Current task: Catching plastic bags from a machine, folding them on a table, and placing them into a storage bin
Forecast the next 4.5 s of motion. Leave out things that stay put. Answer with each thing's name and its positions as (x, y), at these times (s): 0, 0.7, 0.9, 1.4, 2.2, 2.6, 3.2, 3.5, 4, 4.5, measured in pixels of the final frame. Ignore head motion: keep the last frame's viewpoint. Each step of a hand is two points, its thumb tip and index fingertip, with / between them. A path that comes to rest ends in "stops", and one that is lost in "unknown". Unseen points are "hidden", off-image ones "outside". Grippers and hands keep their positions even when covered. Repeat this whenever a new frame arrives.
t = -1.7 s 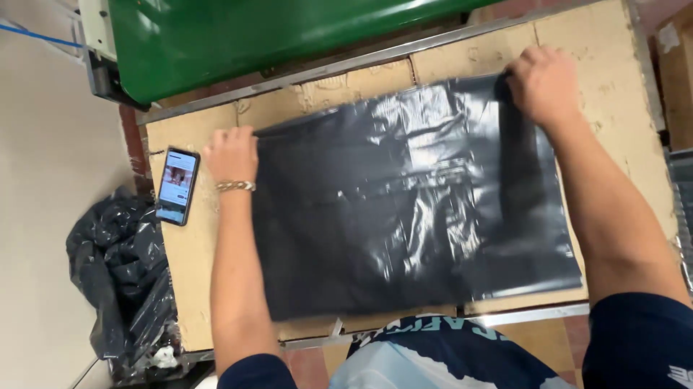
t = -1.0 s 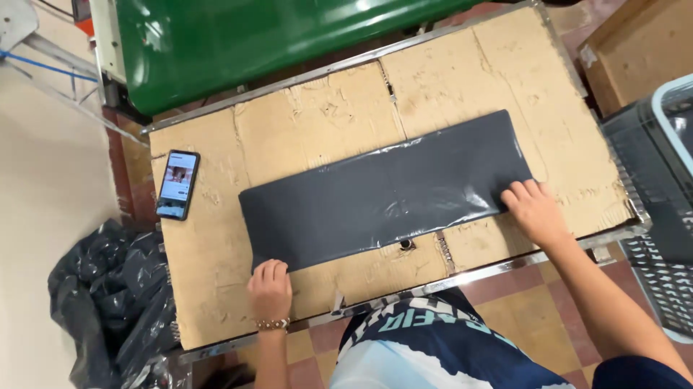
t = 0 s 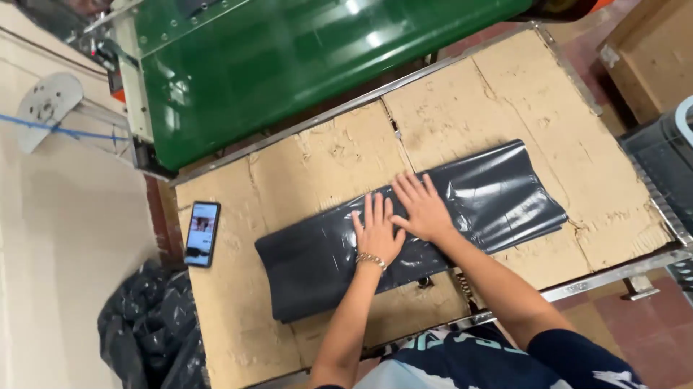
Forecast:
black plastic bag: (409, 229) (405, 230) (411, 238) (467, 219) (463, 219) (465, 220) (604, 229) outside outside outside
left hand: (400, 231)/(384, 201) (340, 303)/(338, 290) (371, 318)/(363, 319) (383, 223)/(382, 230) (390, 218)/(384, 222) (404, 200)/(395, 198) (532, 216)/(525, 201) (677, 164)/(685, 149) (637, 182)/(641, 172) (497, 203)/(491, 199)
right hand: (384, 221)/(390, 182) (391, 287)/(380, 250) (374, 318)/(369, 290) (471, 262)/(458, 263) (501, 214)/(506, 217) (510, 223)/(524, 224) (604, 243)/(595, 217) outside outside outside

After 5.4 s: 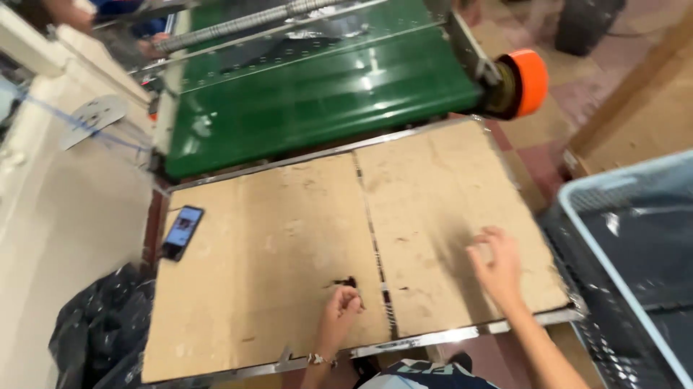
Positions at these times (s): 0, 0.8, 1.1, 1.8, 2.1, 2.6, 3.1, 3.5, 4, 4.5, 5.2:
black plastic bag: hidden (212, 29) (212, 29) (212, 29) (212, 29) (212, 29) (212, 29) (212, 29) (212, 29) (212, 29) (253, 124)
left hand: (357, 299)/(358, 296) (260, 282)/(262, 281) (259, 276)/(256, 275) (258, 275)/(257, 278) (257, 276)/(257, 277) (257, 275)/(256, 277) (257, 274)/(257, 276) (255, 275)/(255, 276) (267, 260)/(268, 260) (282, 174)/(289, 179) (261, 187)/(268, 195)
right hand: (474, 249)/(477, 242) (363, 252)/(379, 231) (364, 251)/(380, 230) (366, 250)/(381, 228) (365, 249)/(381, 228) (365, 248)/(381, 228) (364, 248)/(380, 227) (364, 248)/(380, 227) (363, 249)/(379, 228) (366, 249)/(382, 228) (406, 231)/(405, 229)

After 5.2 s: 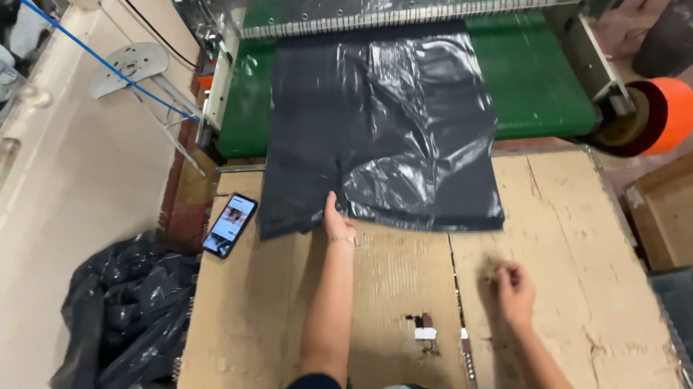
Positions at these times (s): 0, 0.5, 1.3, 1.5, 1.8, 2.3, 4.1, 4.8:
black plastic bag: (381, 130) (311, 362) (392, 256) (383, 260) (378, 269) (374, 321) (373, 214) (391, 234)
left hand: (335, 190)/(338, 199) (315, 381)/(316, 349) (302, 230)/(293, 213) (270, 314)/(257, 323) (260, 332)/(258, 342) (283, 361)/(269, 354) (301, 215)/(292, 220) (353, 213)/(347, 194)
right hand: (500, 271)/(497, 268) (529, 297)/(562, 284) (533, 242)/(535, 256) (539, 295)/(535, 301) (550, 310)/(553, 320) (534, 344)/(544, 346) (516, 212)/(506, 209) (399, 216)/(402, 194)

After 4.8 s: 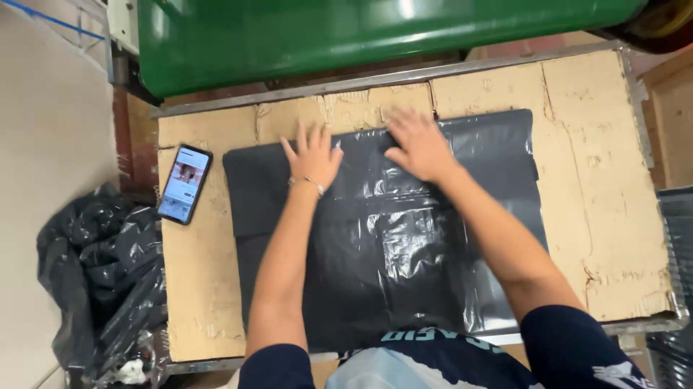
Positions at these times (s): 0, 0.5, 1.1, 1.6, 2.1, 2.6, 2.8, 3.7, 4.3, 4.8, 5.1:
black plastic bag: (390, 232) (400, 238) (382, 227) (392, 229) (386, 229) (393, 227) (394, 235) (397, 229) (400, 232) (428, 260) (462, 240)
left hand: (335, 151)/(324, 128) (262, 159)/(255, 153) (255, 269)/(254, 266) (259, 274)/(261, 279) (262, 274)/(265, 267) (266, 276)/(265, 277) (309, 297)/(293, 274) (377, 218)/(356, 181) (325, 290)/(322, 288) (374, 218)/(384, 243) (381, 233)/(373, 234)
right hand: (390, 152)/(392, 123) (485, 127)/(485, 115) (520, 247)/(520, 235) (511, 251)/(514, 244) (497, 261)/(504, 244) (502, 258)/(509, 257) (465, 295)/(470, 253) (401, 209)/(426, 170) (372, 293)/(369, 251) (432, 294)/(428, 293) (463, 295)/(445, 284)

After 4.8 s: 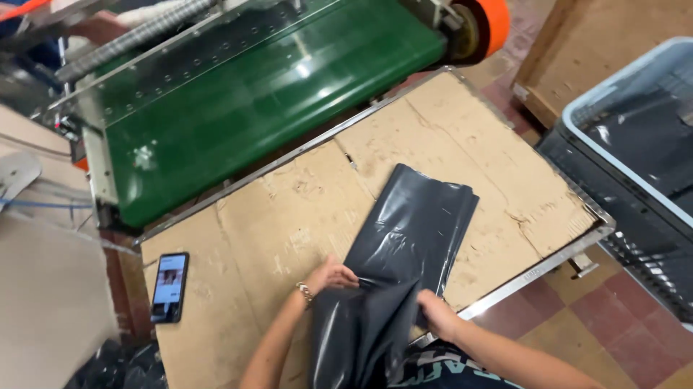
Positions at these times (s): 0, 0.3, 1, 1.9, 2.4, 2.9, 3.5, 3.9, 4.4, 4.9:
black plastic bag: (395, 270) (410, 239) (406, 240) outside (634, 143) (662, 140) (651, 148) (660, 143) hidden hidden
left hand: (334, 252)/(353, 271) (344, 261)/(339, 266) (378, 214)/(366, 205) (588, 142)/(585, 118) (505, 215)/(501, 209) (512, 223)/(507, 216) (470, 263)/(464, 257) (436, 275)/(434, 272) (316, 349)/(314, 345) (286, 348)/(288, 360)
right hand: (408, 296)/(406, 298) (427, 281)/(412, 281) (445, 283)/(449, 273) outside outside (598, 156)/(613, 116) (627, 156)/(636, 130) (627, 105)/(636, 87) (375, 250)/(376, 228) (372, 253)/(372, 230)

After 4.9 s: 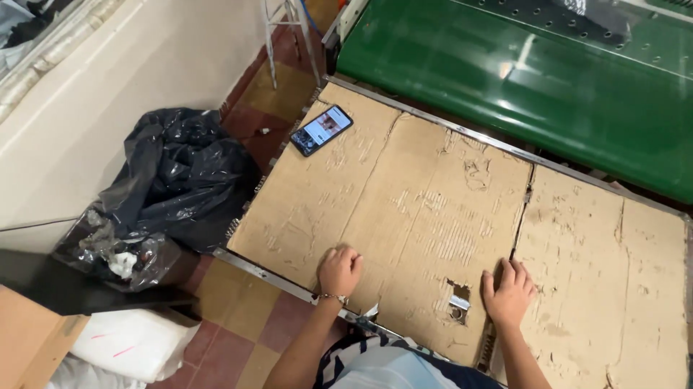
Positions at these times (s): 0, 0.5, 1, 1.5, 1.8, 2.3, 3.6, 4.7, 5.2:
black plastic bag: outside outside outside outside outside outside outside (481, 245) hidden
left hand: (359, 256)/(352, 264) (362, 255)/(351, 265) (362, 256)/(351, 264) (361, 255)/(351, 265) (360, 255)/(350, 264) (361, 255)/(350, 266) (456, 115)/(462, 124) (404, 262)/(386, 276) (445, 140)/(431, 127)
right hand: (486, 272)/(504, 258) (484, 271)/(504, 257) (487, 271)/(506, 258) (488, 271)/(506, 258) (488, 272)/(507, 259) (489, 273)/(507, 261) (489, 274)/(507, 261) outside (608, 264)/(602, 272)

